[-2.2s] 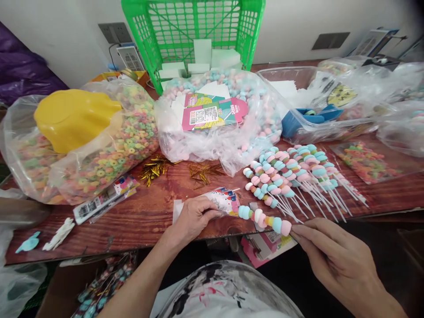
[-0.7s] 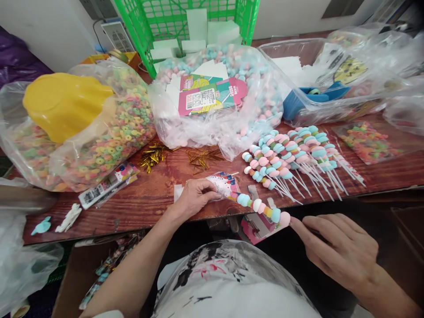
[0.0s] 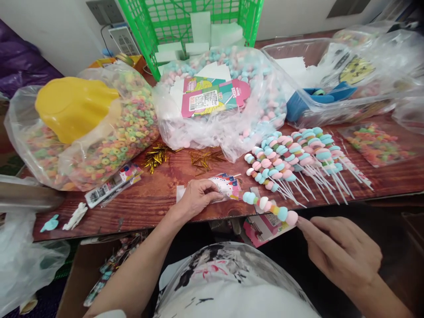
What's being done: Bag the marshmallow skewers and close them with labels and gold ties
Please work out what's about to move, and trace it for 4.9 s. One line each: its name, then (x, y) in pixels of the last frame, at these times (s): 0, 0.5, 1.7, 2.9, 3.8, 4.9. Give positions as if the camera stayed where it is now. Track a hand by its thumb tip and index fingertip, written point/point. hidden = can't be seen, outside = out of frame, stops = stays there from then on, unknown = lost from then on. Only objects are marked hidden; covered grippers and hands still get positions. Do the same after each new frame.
pastel marshmallow skewer: (270, 207) (266, 204) (271, 214) (262, 202) (257, 198) (248, 197)
clear printed candy bag: (215, 191) (214, 190) (217, 192) (217, 194) (229, 219) (227, 204)
left hand: (223, 197)/(220, 197) (222, 194)/(219, 196) (224, 198)/(226, 200) (219, 200)/(227, 200) (258, 222)/(256, 213) (263, 241)/(256, 218)
right hand: (312, 227)/(298, 221) (299, 225)/(290, 220) (304, 240)/(296, 232) (305, 209)/(292, 211) (285, 183)/(281, 191) (280, 182)/(288, 192)

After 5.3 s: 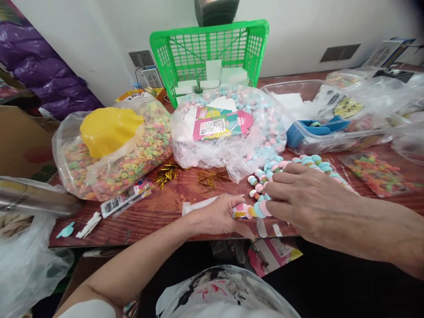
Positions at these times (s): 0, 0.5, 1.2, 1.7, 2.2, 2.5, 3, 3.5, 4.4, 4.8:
pastel marshmallow skewer: (244, 211) (239, 214) (233, 213) (224, 227) (206, 257) (202, 223) (177, 227) (173, 221) (184, 218) (190, 226)
clear printed candy bag: (233, 216) (235, 220) (233, 213) (224, 227) (206, 257) (202, 223) (177, 227) (173, 221) (184, 218) (190, 226)
gold twist tie: hidden hidden hidden hidden hidden hidden hidden (209, 173) (227, 202) (233, 200)
left hand: (260, 244)/(256, 221) (265, 229)/(260, 212) (232, 192)/(241, 185) (239, 213)/(237, 224) (233, 245)/(223, 256) (204, 220)/(206, 230) (186, 215)/(184, 228) (182, 201)/(184, 208) (194, 195)/(194, 203) (202, 205)/(202, 212)
right hand: (277, 215)/(278, 219) (255, 198)/(254, 204) (239, 194)/(235, 196) (240, 200)/(238, 205) (231, 228)/(231, 238) (213, 211)/(206, 211) (204, 189)/(204, 193) (213, 177)/(214, 182) (228, 191)/(224, 195) (243, 194)/(238, 200)

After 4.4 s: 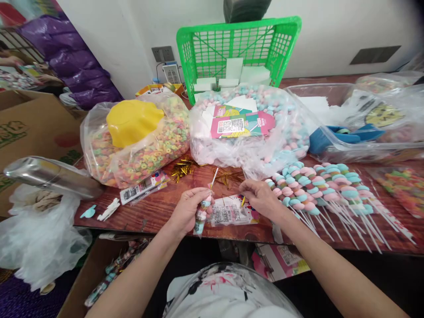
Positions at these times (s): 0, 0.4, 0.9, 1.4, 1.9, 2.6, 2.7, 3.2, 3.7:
pastel marshmallow skewer: (203, 212) (208, 221) (215, 217) (223, 225) (237, 231) (249, 221) (250, 222) (247, 236) (248, 226)
clear printed candy bag: (203, 212) (208, 221) (215, 217) (223, 225) (237, 231) (249, 221) (250, 222) (247, 236) (248, 226)
gold twist tie: (243, 201) (250, 200) (260, 199) (271, 198) (241, 207) (254, 207) (258, 205) (263, 218) (259, 214)
left hand: (214, 191)/(212, 198) (222, 201)/(219, 209) (226, 200)/(223, 205) (237, 207)/(234, 214) (253, 216)/(254, 220) (259, 213)/(257, 228) (264, 217)/(258, 233) (268, 225)/(263, 233) (257, 217)/(252, 233)
right hand: (245, 191)/(241, 194) (261, 196)/(255, 201) (275, 206)/(270, 208) (275, 202)/(273, 209) (261, 218)/(240, 205) (261, 218)/(260, 224) (261, 220)/(262, 228) (271, 233)/(265, 235) (262, 225)/(265, 234)

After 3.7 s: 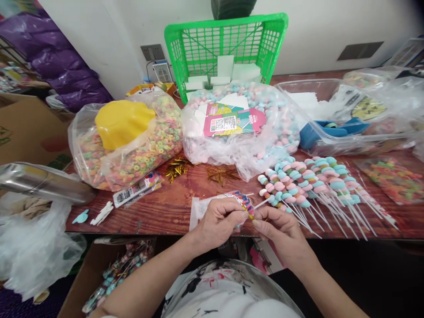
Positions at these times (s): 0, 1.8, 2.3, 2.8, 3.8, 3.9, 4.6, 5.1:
pastel marshmallow skewer: (240, 222) (204, 255) (216, 214) (228, 174) hidden hidden hidden hidden
clear printed candy bag: (240, 222) (204, 255) (216, 214) (228, 174) hidden hidden hidden hidden
left hand: (248, 213)/(244, 228) (220, 268)/(230, 255) unknown

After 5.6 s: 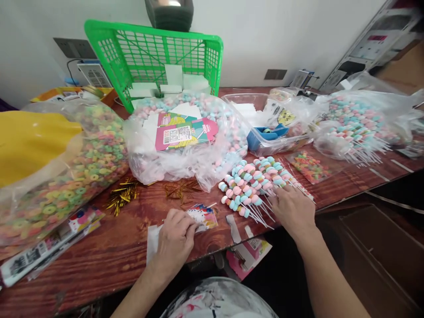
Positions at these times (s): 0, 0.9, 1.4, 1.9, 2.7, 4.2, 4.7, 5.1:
pastel marshmallow skewer: (270, 187) (239, 226) (237, 216) (228, 220) (215, 227) (225, 250) (225, 253) (213, 258)
clear printed candy bag: (191, 222) (188, 227) (189, 228) (186, 228) (187, 230) (219, 260) (221, 260) (208, 263)
left hand: (196, 222)/(197, 228) (196, 229)/(197, 236) (193, 229)/(196, 236) (195, 226)/(196, 230) (196, 229)/(198, 230) (239, 279)/(240, 239) (237, 274)/(230, 208) (228, 294)/(225, 266)
right hand: (275, 193)/(275, 194) (275, 228)/(267, 234) (255, 216)/(250, 224) unknown

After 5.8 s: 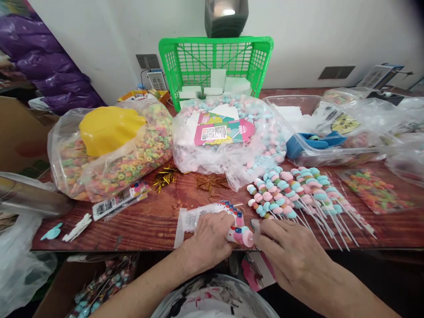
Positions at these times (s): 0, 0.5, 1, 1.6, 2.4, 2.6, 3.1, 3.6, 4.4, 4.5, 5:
pastel marshmallow skewer: (237, 235) (237, 242) (239, 236) (236, 236) (237, 248) (237, 252) (238, 239) (228, 244) (213, 280) (207, 272) (175, 223)
clear printed candy bag: (233, 236) (231, 242) (236, 237) (233, 237) (234, 252) (237, 252) (238, 239) (228, 244) (213, 280) (207, 272) (175, 223)
left hand: (233, 235)/(232, 234) (238, 261)/(234, 247) (240, 237)/(237, 234) (248, 248)/(238, 236) (244, 310)/(234, 271) (257, 305)/(242, 273) (246, 223)/(245, 238) (231, 218)/(239, 228) (239, 269)/(231, 280) (234, 265)/(228, 274) (182, 218)/(181, 234)
right hand: (269, 242)/(255, 248) (268, 242)/(253, 247) (270, 241)/(261, 246) (266, 237)/(259, 244) (265, 229)/(262, 241) (259, 245)/(251, 250) (258, 222)/(241, 226) (242, 224)/(232, 228) (248, 256)/(239, 265) (239, 248)/(237, 262) (211, 199)/(213, 204)

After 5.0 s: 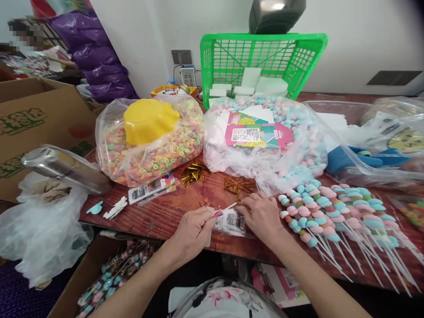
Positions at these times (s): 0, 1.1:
pastel marshmallow skewer: (209, 221) (251, 223)
clear printed candy bag: (209, 221) (251, 223)
left hand: (216, 217)/(214, 233) (258, 225)/(248, 242)
right hand: (242, 202)/(243, 207) (266, 229)/(261, 214)

